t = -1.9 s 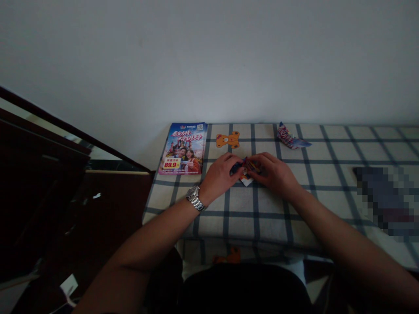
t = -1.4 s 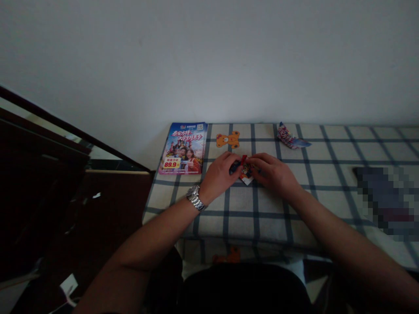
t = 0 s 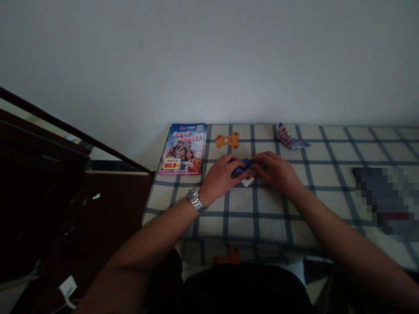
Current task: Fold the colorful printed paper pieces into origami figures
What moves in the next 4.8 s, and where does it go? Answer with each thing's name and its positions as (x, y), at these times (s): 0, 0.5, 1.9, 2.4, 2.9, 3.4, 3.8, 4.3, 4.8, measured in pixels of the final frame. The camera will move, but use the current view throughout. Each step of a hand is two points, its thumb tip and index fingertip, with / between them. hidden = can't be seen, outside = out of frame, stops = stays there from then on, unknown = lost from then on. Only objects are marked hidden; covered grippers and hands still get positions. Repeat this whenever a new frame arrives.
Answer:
left hand: (247, 174)/(245, 168) (247, 174)/(243, 163) (243, 165)/(242, 161) (243, 166)/(242, 161) (244, 165)/(242, 162) (244, 165)/(240, 164) (244, 164)/(240, 163) (242, 161)/(240, 161) (239, 160)/(237, 164)
right hand: (256, 167)/(250, 163) (253, 170)/(248, 169) (253, 169)/(259, 158) (256, 164)/(256, 164) (260, 161)/(259, 162) (259, 162)/(259, 164) (259, 161)/(260, 164) (257, 164)/(257, 159) (255, 166)/(257, 163)

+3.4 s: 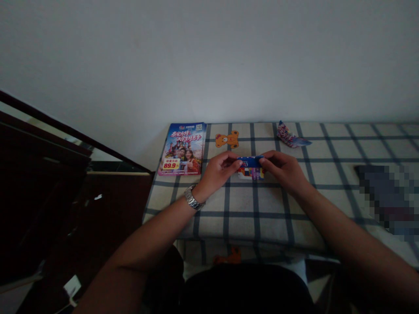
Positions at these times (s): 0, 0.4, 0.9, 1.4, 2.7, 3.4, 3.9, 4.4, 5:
folded colorful printed paper: (250, 168) (250, 167) (248, 169) (246, 170) (246, 175) (246, 178) stops
left hand: (244, 164)/(240, 163) (244, 163)/(240, 162) (242, 160)/(240, 160) (239, 159)/(237, 163) (245, 166)/(245, 165) (247, 167)/(246, 171) (247, 169)/(245, 171) (249, 172)/(248, 169) (249, 171)/(249, 168)
right hand: (259, 161)/(259, 162) (260, 160)/(260, 163) (257, 162)/(257, 158) (255, 164)/(257, 161) (254, 167)/(254, 167) (252, 169)/(253, 172) (254, 167)/(252, 164) (254, 168)/(253, 169) (252, 169)/(250, 169)

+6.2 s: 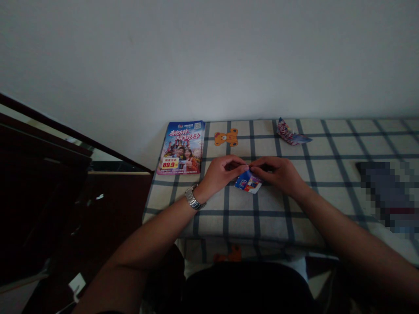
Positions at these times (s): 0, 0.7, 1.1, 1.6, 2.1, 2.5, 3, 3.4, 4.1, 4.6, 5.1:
folded colorful printed paper: (248, 179) (248, 174) (247, 171) (247, 169) (249, 169) (248, 171) (246, 171) (243, 171) (244, 174) (244, 174) (246, 169)
left hand: (249, 168)/(247, 168) (244, 162)/(241, 164) (242, 159)/(237, 162) (241, 157)/(236, 161) (242, 158)/(237, 161) (243, 159)/(238, 161) (241, 160)/(237, 162) (239, 160)/(238, 161) (241, 168)/(244, 167) (241, 176)/(248, 172) (245, 174)/(250, 165)
right hand: (252, 170)/(249, 169) (255, 163)/(256, 169) (257, 160)/(258, 168) (255, 163)/(254, 165) (254, 166)/(261, 173) (257, 161)/(257, 167) (255, 164)/(255, 164) (251, 170)/(249, 161) (249, 172)/(246, 166) stops

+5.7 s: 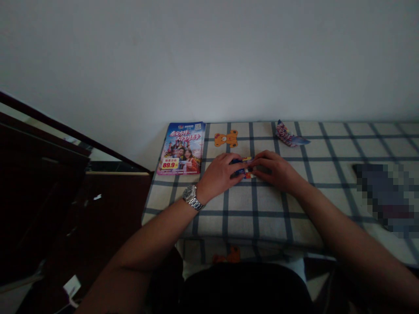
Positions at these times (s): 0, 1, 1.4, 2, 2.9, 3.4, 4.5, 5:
left hand: (244, 175)/(249, 167) (243, 173)/(245, 163) (245, 176)/(248, 168) (240, 177)/(249, 167) (243, 179)/(249, 165) (243, 177)/(245, 169) (243, 174)/(242, 172) (241, 170)/(240, 169)

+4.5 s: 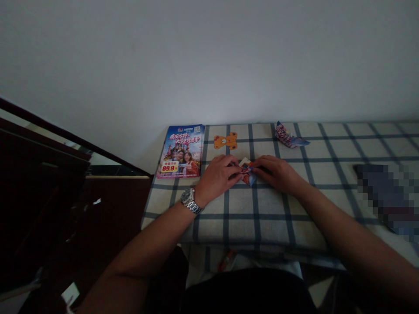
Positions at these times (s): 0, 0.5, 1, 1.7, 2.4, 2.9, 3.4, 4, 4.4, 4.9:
left hand: (243, 176)/(243, 174) (242, 172)/(241, 171) (241, 169)/(240, 166) (242, 170)/(245, 167) (242, 166)/(245, 160) (241, 162)/(241, 160) (241, 164)/(241, 161) (243, 163)/(240, 161) (241, 162)/(239, 164) (239, 159)/(237, 164)
right hand: (254, 171)/(252, 173) (254, 169)/(251, 169) (251, 164)/(249, 160) (248, 166)/(245, 157) (251, 165)/(256, 156) (250, 169)/(252, 157) (251, 164)/(252, 167) (254, 162)/(255, 165) stops

